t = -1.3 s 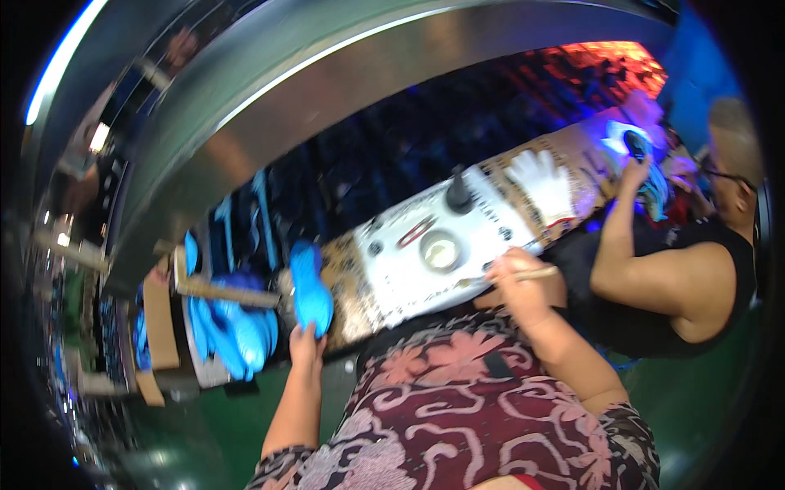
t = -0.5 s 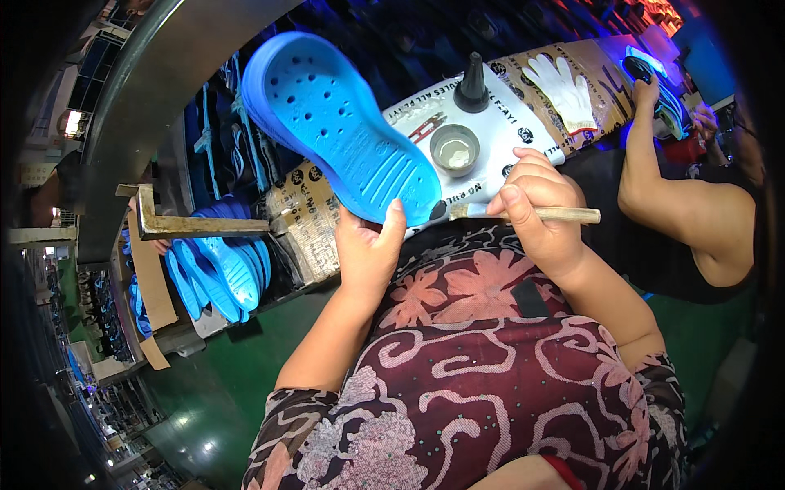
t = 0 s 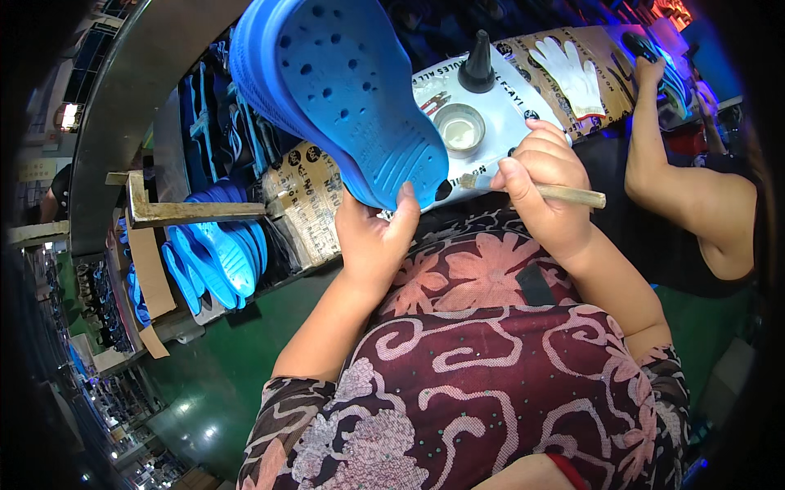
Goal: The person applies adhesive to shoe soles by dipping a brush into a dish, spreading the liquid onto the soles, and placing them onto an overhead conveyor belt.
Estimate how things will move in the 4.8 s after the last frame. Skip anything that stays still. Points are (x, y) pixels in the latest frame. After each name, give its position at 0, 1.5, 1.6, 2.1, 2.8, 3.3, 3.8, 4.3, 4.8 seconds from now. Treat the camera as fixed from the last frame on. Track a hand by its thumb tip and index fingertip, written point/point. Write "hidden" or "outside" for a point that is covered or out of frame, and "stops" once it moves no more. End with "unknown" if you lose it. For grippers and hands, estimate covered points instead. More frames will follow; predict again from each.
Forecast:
wooden-handled brush: (535, 190) (533, 165) (527, 171) (537, 190) (529, 167) (524, 181) (572, 147) (576, 144) (489, 142)
blue shoe sole: (350, 104) (325, 118) (326, 113) (320, 119) (286, 190) (280, 204) (348, 140) (365, 144) (371, 135)
left hand: (409, 186)/(389, 161) (412, 182)/(390, 161) (410, 179)/(383, 155) (404, 176)/(374, 150) (412, 182)/(394, 158) (400, 184)/(387, 164) (384, 167)/(374, 148) (392, 167)/(390, 157) (412, 160)/(403, 141)
right hand: (498, 166)/(507, 185) (510, 133)/(504, 160) (495, 154)/(500, 169) (503, 193)/(514, 187) (492, 144)/(498, 161) (495, 162)/(498, 177) (603, 111)/(559, 132) (598, 111)/(555, 117) (457, 164)/(479, 134)

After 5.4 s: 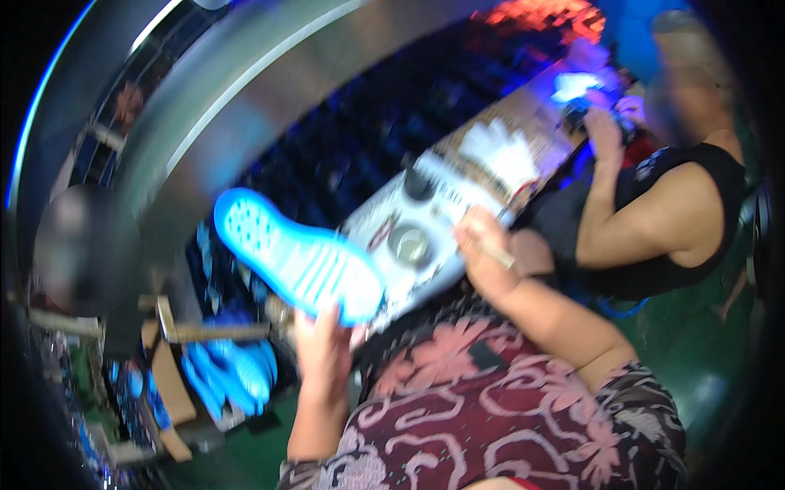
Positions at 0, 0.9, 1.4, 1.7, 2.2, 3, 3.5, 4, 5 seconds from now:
wooden-handled brush: (488, 244) (528, 225) (462, 228) (400, 247) (283, 325) (316, 350) (352, 325) (346, 309) (343, 301)
blue shoe sole: (300, 258) outside hidden hidden hidden hidden hidden hidden hidden
stack of blue shoe soles: (243, 370) (243, 370) (243, 370) (243, 370) (240, 363) (293, 389) (315, 367) (317, 359) (321, 334)
left hand: (337, 303)/(325, 270) (393, 158)/(396, 150) (264, 389)/(282, 389) (257, 405)/(268, 405) (227, 362)/(223, 359) (310, 403)/(308, 400) (336, 384)/(329, 382) (338, 377)/(329, 372) (310, 353)/(305, 339)
right hand: (454, 231)/(459, 237) (521, 214)/(511, 225) (436, 227)/(439, 240) (389, 223)/(382, 252) (280, 333)/(274, 323) (313, 371)/(316, 334) (348, 344)/(345, 308) (353, 334)/(341, 296) (348, 332)/(349, 301)

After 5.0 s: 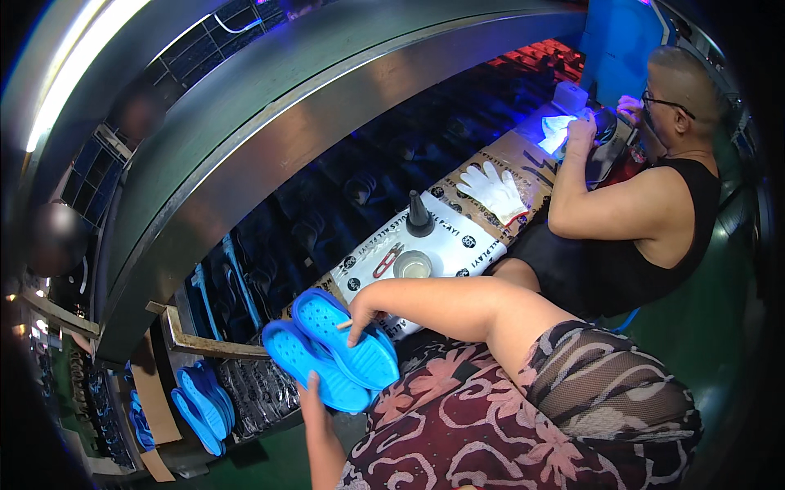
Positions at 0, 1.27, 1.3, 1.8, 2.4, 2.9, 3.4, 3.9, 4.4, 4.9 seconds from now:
wooden-handled brush: (347, 325) (449, 269) (449, 270) (444, 300) (436, 311) (441, 305) (449, 305) (442, 306) (436, 309) (438, 300)
stack of blue shoe soles: (330, 350) (296, 349) stops
blue shoe sole: hidden (295, 344) (299, 340) (307, 290) (305, 293) (301, 298) (307, 303) (296, 314) stops
left hand: (314, 373)/(307, 362) (328, 368)/(320, 349) (330, 363)/(320, 345) (359, 326)/(337, 309) (363, 325)/(332, 306) (361, 327)/(332, 310) (351, 321)/(328, 307) (362, 324)/(331, 311) (355, 322)/(324, 307) (351, 321)/(316, 307)
right hand: (354, 352)/(351, 326) (456, 246)/(442, 264) (453, 250)/(440, 266) (434, 297)/(429, 303) (422, 310)/(426, 315) (422, 304)/(426, 309) (426, 308)/(432, 307) (425, 307)/(426, 308) (419, 306)/(423, 310) (423, 290)/(426, 300)

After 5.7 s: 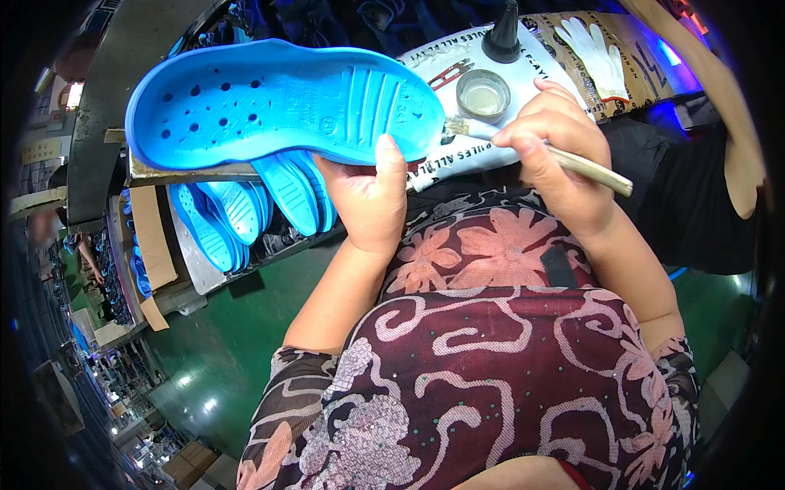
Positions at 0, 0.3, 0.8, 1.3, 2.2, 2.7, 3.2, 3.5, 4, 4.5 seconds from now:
wooden-handled brush: (540, 149) (551, 149) (606, 151) (643, 168) (598, 131) (513, 87) (536, 81) (545, 83) (571, 134) (558, 143)
blue shoe sole: hidden hidden hidden hidden (265, 173) (263, 158) (257, 151) (293, 142) (344, 58) (345, 47)
left hand: (390, 139)/(344, 112) (376, 136)/(333, 113) (557, 139)/(512, 49) unknown
right hand: (513, 143)/(517, 146) (523, 145)/(527, 142) (592, 138)/(590, 144) (638, 149)/(631, 161) (592, 109)/(575, 120) (497, 76)/(500, 86) (516, 68)/(515, 81) (528, 66)/(522, 82) (564, 100)/(545, 124) (537, 117)/(534, 137)

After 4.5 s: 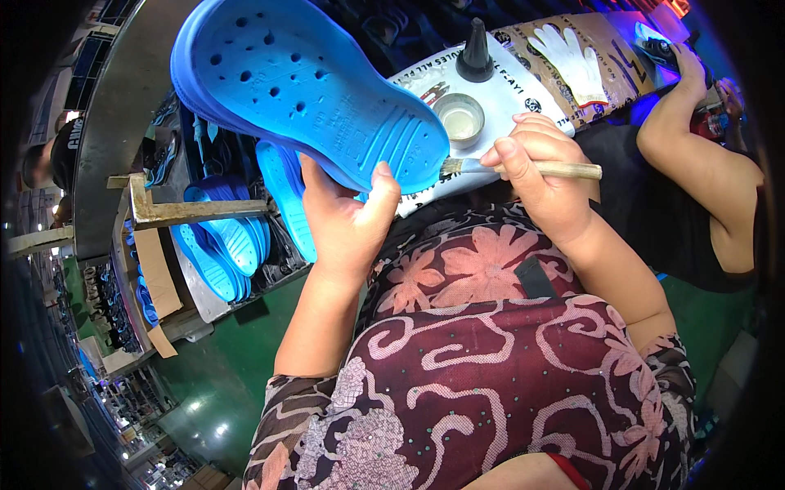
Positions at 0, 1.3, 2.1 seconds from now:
wooden-handled brush: (521, 168) (540, 152) (571, 128)
blue shoe sole: (314, 98) (290, 133) (301, 124)
left hand: (385, 166)/(330, 118) (391, 173)/(363, 145) (374, 160)/(320, 134)
right hand: (497, 146)/(499, 164) (516, 126)/(509, 149) (589, 86)/(547, 111)

